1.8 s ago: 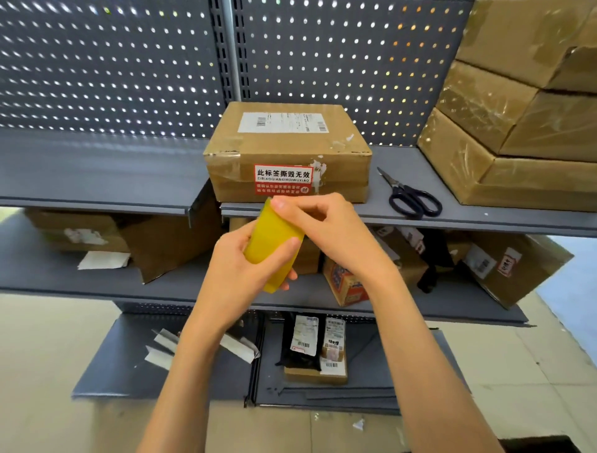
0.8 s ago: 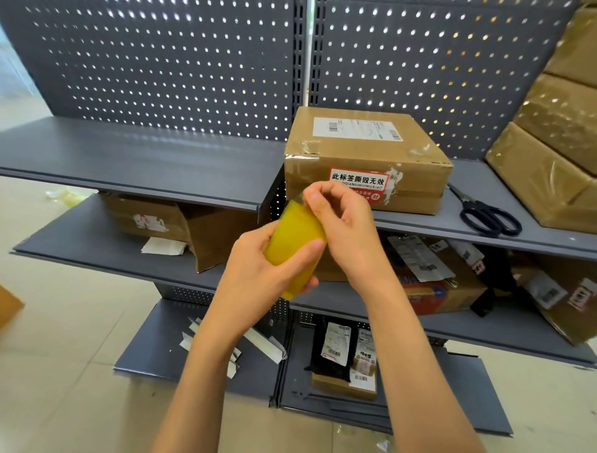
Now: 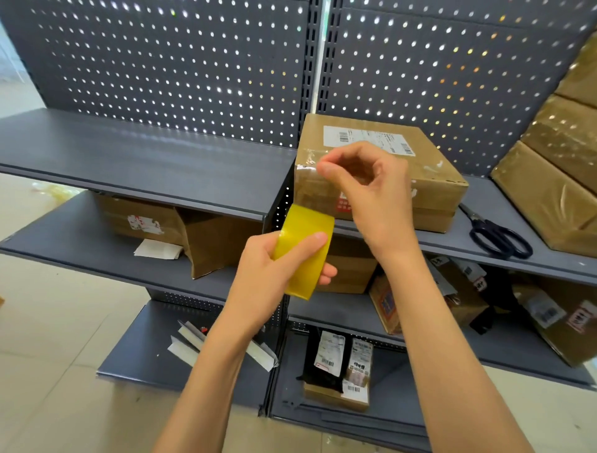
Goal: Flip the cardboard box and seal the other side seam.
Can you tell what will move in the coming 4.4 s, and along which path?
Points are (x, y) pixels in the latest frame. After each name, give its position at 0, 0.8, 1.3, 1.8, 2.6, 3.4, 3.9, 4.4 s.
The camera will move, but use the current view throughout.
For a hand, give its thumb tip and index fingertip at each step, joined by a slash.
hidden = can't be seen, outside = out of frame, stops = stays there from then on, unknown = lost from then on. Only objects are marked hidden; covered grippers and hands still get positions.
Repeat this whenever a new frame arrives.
yellow tape roll: (304, 250) (317, 212) (315, 216) (310, 220) (312, 245) stops
black-handled scissors: (493, 234) (493, 234) (493, 234) (493, 234) (493, 234) (485, 227) (488, 181) (413, 247)
left hand: (324, 234)/(328, 249) (338, 180)/(344, 189) (336, 186)/(341, 194) (330, 198)/(332, 212) (333, 218)/(334, 230) (328, 218)/(330, 230) stops
right hand: (321, 165)/(321, 162) (311, 136)/(311, 134) (321, 133)/(321, 127) (307, 149)/(298, 139) (331, 125)/(324, 115) (486, 234)/(505, 241) (476, 195)/(488, 192) (405, 264)/(409, 253)

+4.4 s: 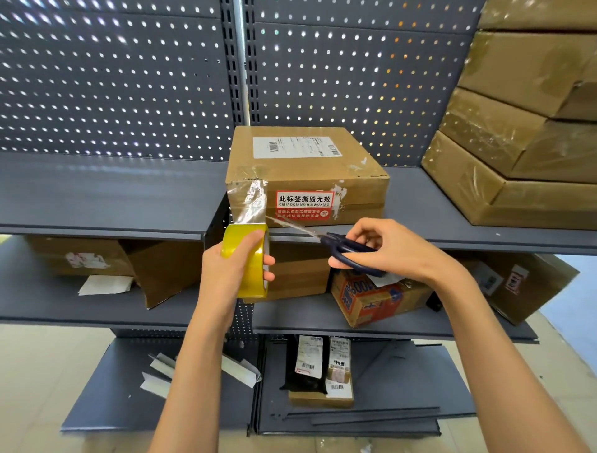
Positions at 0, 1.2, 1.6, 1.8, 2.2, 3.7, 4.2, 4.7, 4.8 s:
yellow tape roll: (246, 260) (247, 263) (249, 277) (264, 280) (317, 278) (161, 165) (57, 183) (117, 185) (117, 184)
black-handled scissors: (336, 245) (298, 232) (304, 248) (318, 253) (426, 197) (418, 214) stops
left hand: (260, 229)/(264, 237) (260, 234)/(264, 242) (262, 249)/(269, 260) (278, 254)/(285, 267) (335, 255)/(337, 267) (202, 196)/(179, 193) (82, 200)/(77, 175) (119, 205)/(121, 182) (117, 193)/(125, 169)
right hand: (330, 262)/(341, 250) (300, 244)/(305, 240) (303, 262)/(307, 255) (318, 270)/(323, 260) (420, 215)/(422, 209) (305, 132)/(311, 134) (140, 141)/(156, 141) (150, 160)/(167, 160) (155, 156)/(170, 158)

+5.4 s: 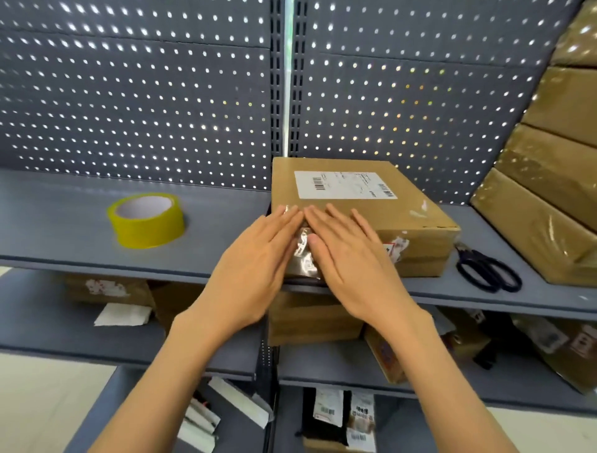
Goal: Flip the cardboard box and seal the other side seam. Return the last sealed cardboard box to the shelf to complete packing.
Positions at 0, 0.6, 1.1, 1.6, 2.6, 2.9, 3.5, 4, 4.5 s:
cardboard box with red and white label: (362, 217) (362, 217) (362, 217) (362, 217) (354, 217) (357, 216) (373, 127) outside hidden
left hand: (298, 243)/(302, 216) (300, 236)/(304, 205) (301, 274)/(304, 208) (300, 254)/(305, 201) (295, 203)/(276, 192) (308, 202)/(282, 191) (313, 63)/(297, 83) outside unknown
right hand: (312, 235)/(304, 205) (303, 237)/(309, 219) (297, 268)/(299, 194) (297, 247)/(303, 196) (425, 205)/(423, 205) (424, 207)/(422, 208) (459, 89)/(442, 105) outside unknown

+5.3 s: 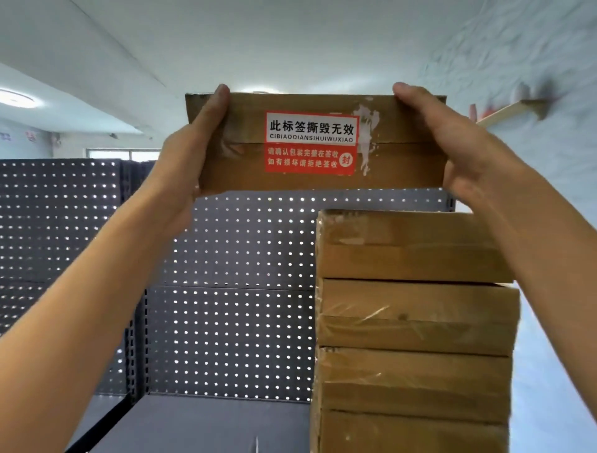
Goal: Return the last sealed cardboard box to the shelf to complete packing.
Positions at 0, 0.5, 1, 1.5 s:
cardboard box with red and white label: (317, 142) (429, 164) (429, 174) (427, 176)
left hand: (228, 88)/(251, 123) (343, 121)/(351, 142) (352, 136)/(341, 150) (346, 139)/(337, 150)
right hand: (397, 84)/(427, 134) (511, 104)/(493, 120) (491, 129)/(503, 151) (493, 132)/(492, 156)

